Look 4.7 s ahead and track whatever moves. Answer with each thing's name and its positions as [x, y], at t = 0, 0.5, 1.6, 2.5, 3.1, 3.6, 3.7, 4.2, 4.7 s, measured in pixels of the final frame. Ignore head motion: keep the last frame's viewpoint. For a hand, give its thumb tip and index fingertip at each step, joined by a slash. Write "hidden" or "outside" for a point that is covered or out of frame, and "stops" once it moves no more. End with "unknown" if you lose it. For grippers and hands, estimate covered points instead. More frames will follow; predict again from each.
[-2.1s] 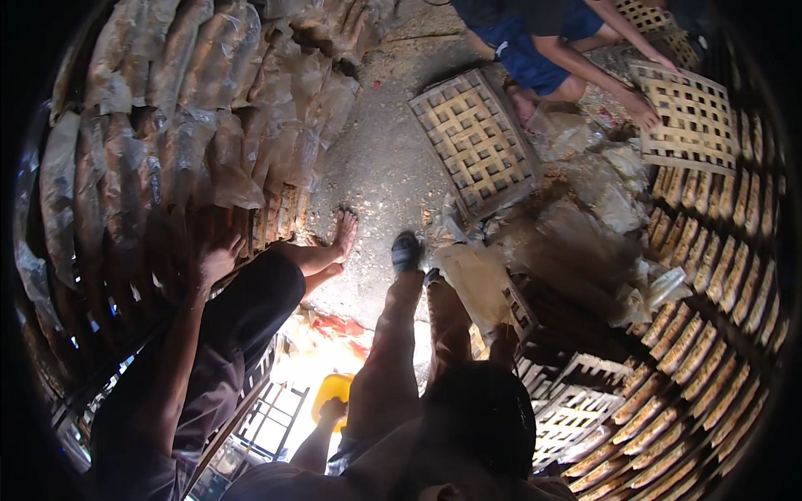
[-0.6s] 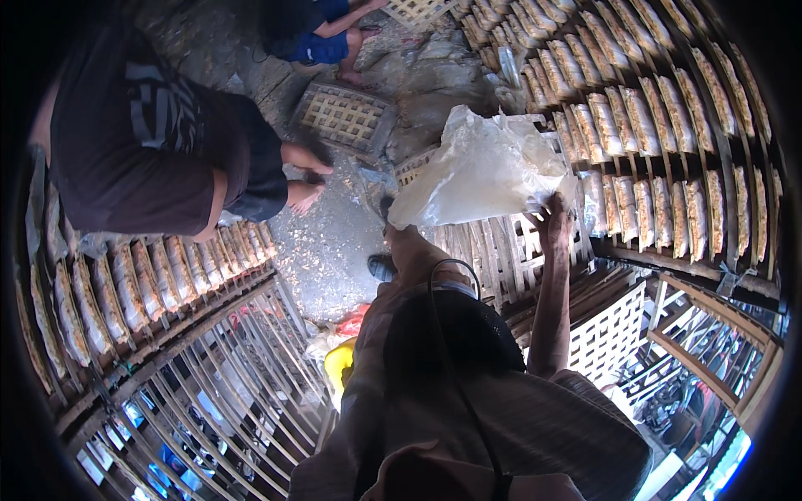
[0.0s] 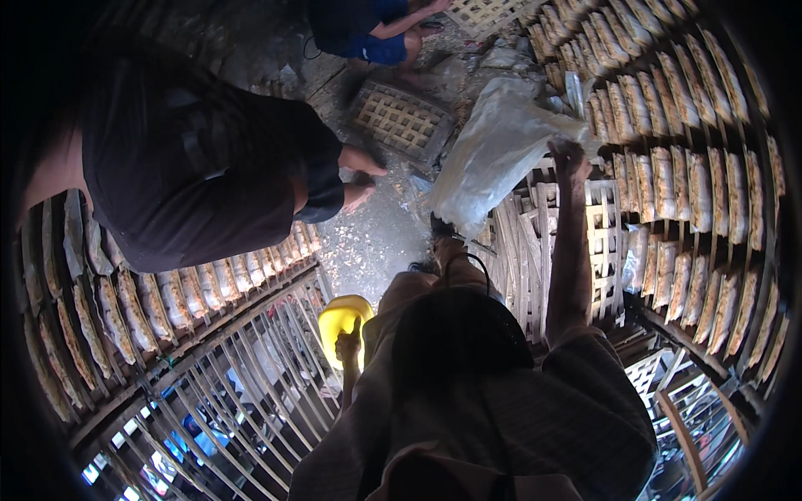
yellow plastic container: [345, 326] [354, 333] [420, 208] [423, 240] [451, 268] [441, 280] stops
translucent plastic sheet: [501, 148] [549, 99] [605, 177] [507, 336] [471, 381] [505, 349] [521, 337] [478, 343] [470, 334]
left hand: [361, 319]/[349, 337] [359, 323]/[356, 345] [437, 231]/[416, 222] [433, 240]/[421, 248] [446, 276]/[440, 271] [520, 328]/[521, 311] [535, 320]/[529, 309] [522, 329]/[521, 315] [491, 301]/[499, 278]
right hand: [562, 142]/[562, 142] [601, 136]/[604, 133] [651, 242]/[650, 229] [513, 392]/[513, 387] [497, 393]/[489, 396] [535, 335]/[525, 336] [556, 335]/[541, 339] [534, 339]/[547, 321] [551, 338]/[550, 298]

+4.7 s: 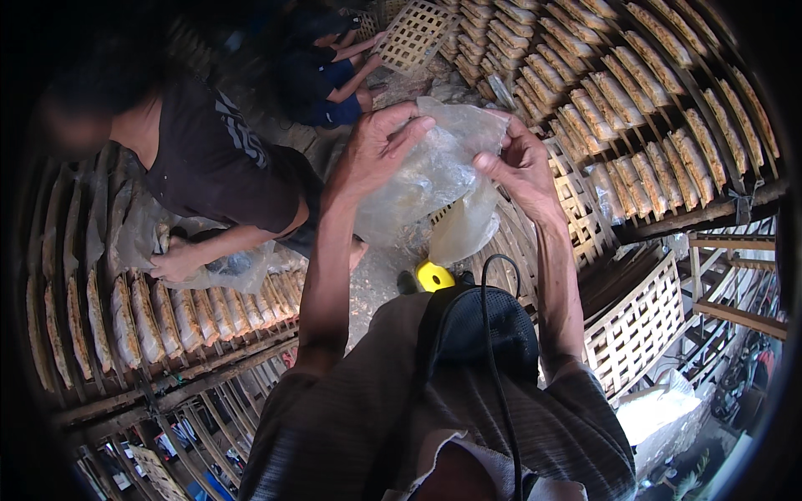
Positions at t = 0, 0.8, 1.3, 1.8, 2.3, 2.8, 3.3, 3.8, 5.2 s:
translucent plastic sheet: [436, 175] [498, 148] [489, 141] [463, 142] [480, 165] [482, 167] [485, 164] [480, 162] [462, 167]
left hand: [432, 130]/[433, 124] [462, 130]/[460, 117] [462, 120]/[463, 118] [350, 111]/[398, 110] [419, 140]/[423, 142] [425, 135]/[424, 136] [418, 127]/[423, 134] [407, 131]/[414, 139] [396, 139]/[400, 143]
right hand: [483, 133]/[475, 126] [565, 113]/[547, 114] [558, 113]/[544, 126] [533, 109]/[521, 118] [554, 121]/[540, 123] [553, 130]/[542, 130] [559, 130]/[548, 126] [561, 123]/[546, 133] [542, 130]/[523, 135]

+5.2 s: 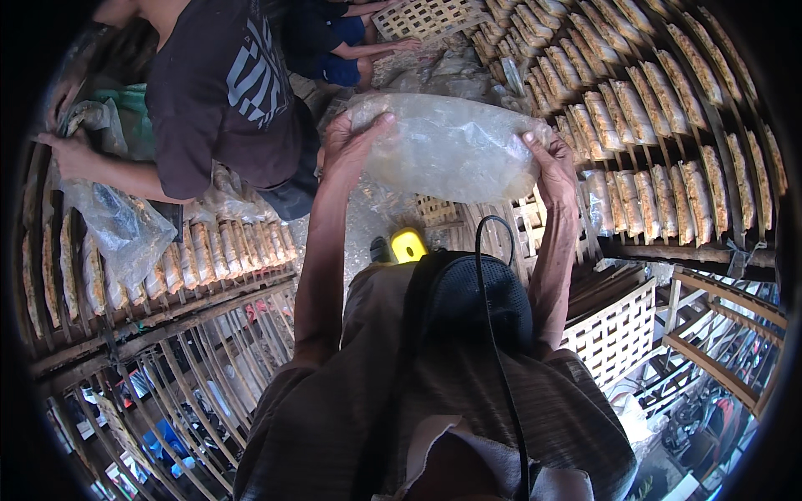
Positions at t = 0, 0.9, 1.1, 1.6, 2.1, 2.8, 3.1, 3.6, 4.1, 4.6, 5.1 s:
translucent plastic sheet: [449, 147] [431, 134] [438, 137] [417, 136] [395, 151] [420, 153] [387, 160] [546, 163] [549, 201] [530, 222] [588, 265]
left hand: [382, 105]/[385, 109] [383, 110]/[390, 113] [380, 115]/[386, 115] [387, 119]/[391, 120] [391, 128]/[394, 126] [405, 152]/[391, 118] [404, 150]/[396, 125] [424, 177]/[403, 124] [427, 127]/[415, 119] [429, 136]/[423, 136] [475, 206]/[464, 182]
right hand: [545, 125]/[523, 125] [539, 139]/[522, 143] [541, 134]/[526, 134] [544, 137]/[534, 143] [526, 137]/[519, 146] [531, 138]/[524, 150] [537, 137]/[527, 159] [494, 147]/[484, 151] [529, 148]/[532, 134] [492, 142]/[474, 159] [486, 202]/[483, 186]

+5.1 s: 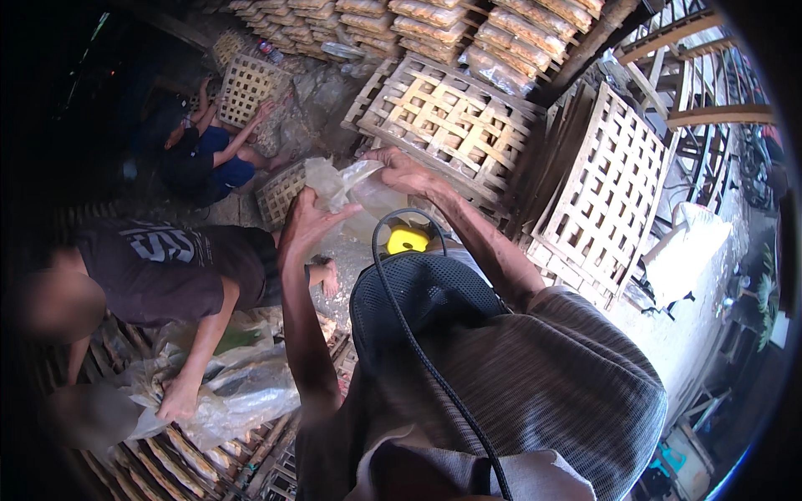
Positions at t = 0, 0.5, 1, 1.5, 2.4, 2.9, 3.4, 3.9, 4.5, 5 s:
translucent plastic sheet: [357, 198] [463, 86] [362, 135] [323, 246] [449, 144] [480, 136] [481, 123] stops
woven bamboo tray: [451, 125] [451, 125] [451, 125] [455, 121] [482, 55] [505, 8] outside outside [258, 137] [242, 155]
left hand: [350, 198]/[332, 186] [424, 74]/[380, 66] [321, 152]/[298, 171] [305, 262]/[284, 264] [438, 150]/[427, 136] [454, 126]/[433, 102] [461, 141]/[474, 140] [284, 90]/[316, 90] [239, 271]/[252, 269] [246, 301]/[261, 300]
right hand: [365, 181]/[355, 171] [551, 183]/[550, 177] [455, 180]/[458, 170] [456, 173]/[455, 157] [562, 102]/[559, 80] [607, 95]/[604, 74] [621, 83]/[613, 63] [529, 73]/[514, 58] [373, 105]/[371, 88] [343, 111]/[342, 115]

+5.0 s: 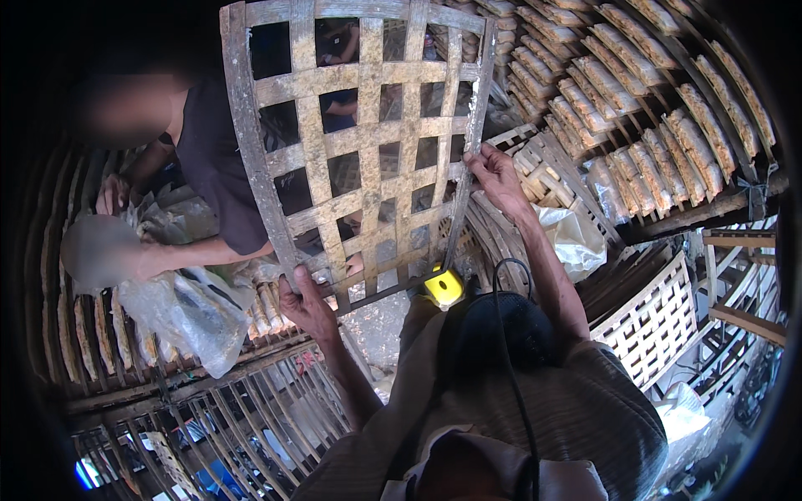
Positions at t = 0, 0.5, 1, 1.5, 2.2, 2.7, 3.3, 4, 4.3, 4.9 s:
left hand: [296, 268]/[308, 273] [300, 281]/[312, 294] [301, 280]/[311, 282] [302, 278]/[312, 287] [302, 271]/[317, 286] [300, 273]/[317, 293] [300, 273]/[312, 283] [303, 274]/[312, 277] [303, 276]/[313, 278] [306, 272]/[318, 282]
right hand: [468, 160]/[465, 161] [452, 168]/[452, 154] [453, 177]/[451, 154] [457, 179]/[452, 162] [495, 148]/[476, 156] [493, 127]/[477, 132] [517, 105]/[503, 104] [495, 112]/[503, 94] [499, 123]/[502, 99] [502, 119]/[510, 106]

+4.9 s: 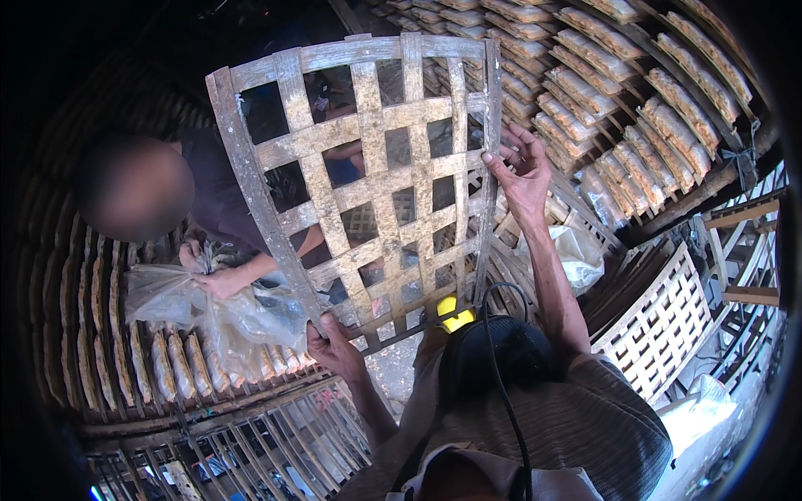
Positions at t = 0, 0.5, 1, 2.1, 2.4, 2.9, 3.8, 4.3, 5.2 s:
left hand: [324, 315]/[336, 324] [323, 316]/[334, 322] [323, 315]/[338, 318] [330, 315]/[346, 325] [331, 311]/[349, 318] [331, 310]/[349, 316] [337, 313]/[357, 318] stops
right hand: [491, 151]/[497, 138] [492, 152]/[491, 147] [491, 163]/[493, 142] [494, 191]/[489, 169] [503, 196]/[492, 186] [507, 218]/[496, 194] [502, 234]/[495, 210] [499, 247]/[492, 224] [498, 237]/[496, 216]

